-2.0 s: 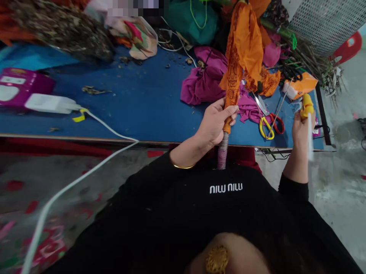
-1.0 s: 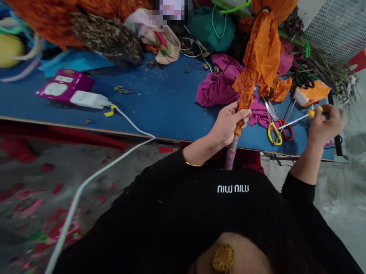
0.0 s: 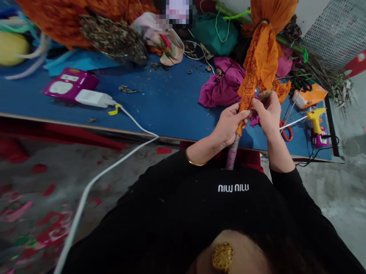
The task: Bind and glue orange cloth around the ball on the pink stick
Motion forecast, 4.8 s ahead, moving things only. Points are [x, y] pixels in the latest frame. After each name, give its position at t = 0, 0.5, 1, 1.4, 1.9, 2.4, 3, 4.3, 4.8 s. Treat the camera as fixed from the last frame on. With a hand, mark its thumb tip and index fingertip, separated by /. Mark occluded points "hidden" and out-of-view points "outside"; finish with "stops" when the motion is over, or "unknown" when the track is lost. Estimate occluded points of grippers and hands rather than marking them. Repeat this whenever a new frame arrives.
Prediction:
pink stick with orange cloth-covered ball: [252, 80] [253, 80] [253, 82] [257, 81] [260, 79] [256, 81] [266, 89] [262, 88] [251, 82]
right hand: [251, 98]/[257, 98] [252, 97]/[256, 102] [258, 95]/[260, 106] [253, 96]/[258, 104] [245, 97]/[249, 103] [272, 94]/[261, 103] [251, 92]/[249, 102] [243, 101]/[246, 110] [230, 109]/[235, 115]

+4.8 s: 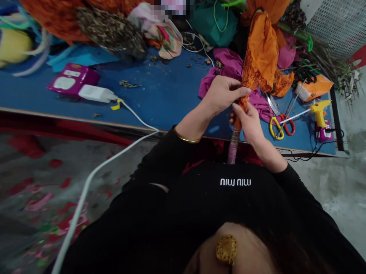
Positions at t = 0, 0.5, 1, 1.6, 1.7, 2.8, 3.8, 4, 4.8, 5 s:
pink stick with orange cloth-covered ball: [252, 72] [247, 70] [245, 67] [234, 29] [238, 21] [260, 50] [250, 50] [246, 46] [240, 54] [236, 48]
left hand: [247, 91]/[239, 90] [247, 88]/[241, 97] [242, 86]/[240, 96] [233, 35]/[240, 51] [231, 21]/[247, 42] [253, 63]/[249, 66] [245, 63]/[242, 67] [226, 50]/[236, 68] [226, 71]/[234, 83] [224, 67]/[230, 86]
right hand: [230, 101]/[235, 108] [232, 113]/[230, 122] [231, 116]/[227, 123] [231, 122]/[225, 128] [233, 121]/[225, 128] [275, 67]/[281, 43] [260, 69]/[252, 57] [234, 82]/[228, 69] [264, 72]/[266, 54] [258, 65]/[254, 63]

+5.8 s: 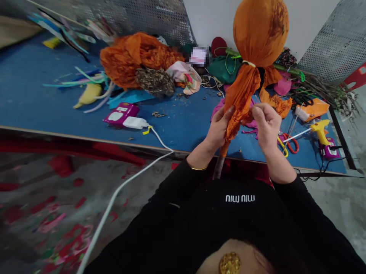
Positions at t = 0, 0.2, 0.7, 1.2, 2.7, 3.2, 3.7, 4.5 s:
pink stick with orange cloth-covered ball: [240, 95] [241, 95] [245, 99] [250, 104] [264, 117] [260, 116] [264, 113] [256, 113]
left hand: [235, 104]/[236, 110] [232, 104]/[235, 106] [235, 109]/[239, 115] [242, 113]/[246, 115] [237, 125]/[240, 116] [250, 121]/[250, 117] [238, 111]/[232, 118] [272, 93]/[259, 100]
right hand: [251, 106]/[251, 114] [249, 103]/[252, 112] [247, 104]/[252, 112] [249, 111]/[248, 113] [261, 106]/[259, 116] [262, 106]/[256, 108] [266, 107]/[261, 109] [255, 106]/[252, 106]

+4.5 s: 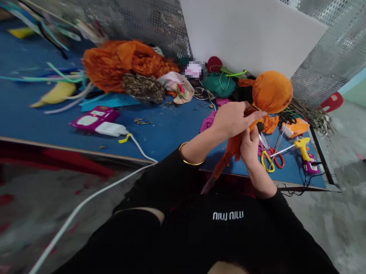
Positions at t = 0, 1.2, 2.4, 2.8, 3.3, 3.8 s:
pink stick with orange cloth-covered ball: [246, 129] [232, 131] [268, 102] [219, 114] [195, 98] hidden
left hand: [261, 112]/[249, 117] [247, 109]/[245, 117] [278, 103]/[277, 100] [245, 115]/[246, 107] [221, 98]/[219, 87] unknown
right hand: [245, 123]/[242, 122] [221, 140]/[219, 135] [265, 152]/[266, 150] [272, 165]/[275, 160] [286, 165]/[287, 160] [279, 176]/[283, 172]

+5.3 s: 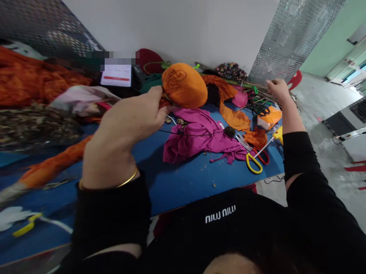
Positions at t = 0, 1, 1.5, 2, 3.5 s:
pink stick with orange cloth-covered ball: [126, 122] [130, 128] [132, 130] [134, 127] [144, 128]
strip of orange patterned cloth: hidden [239, 121] [243, 128] [239, 115] [234, 126]
left hand: [169, 105]/[160, 95] [176, 109]/[170, 97] [178, 111]/[171, 99] [179, 110]/[175, 99] [186, 113]/[183, 103]

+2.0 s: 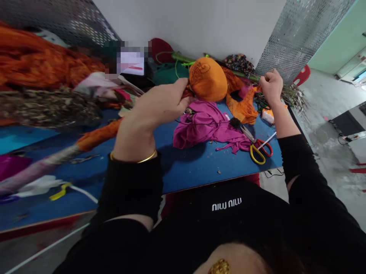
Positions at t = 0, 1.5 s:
pink stick with orange cloth-covered ball: [149, 110] [157, 113]
strip of orange patterned cloth: [245, 108] [240, 116]
left hand: [189, 97]/[185, 87] [196, 100]/[192, 92]
right hand: [260, 75]/[261, 84] [262, 156]/[265, 141]

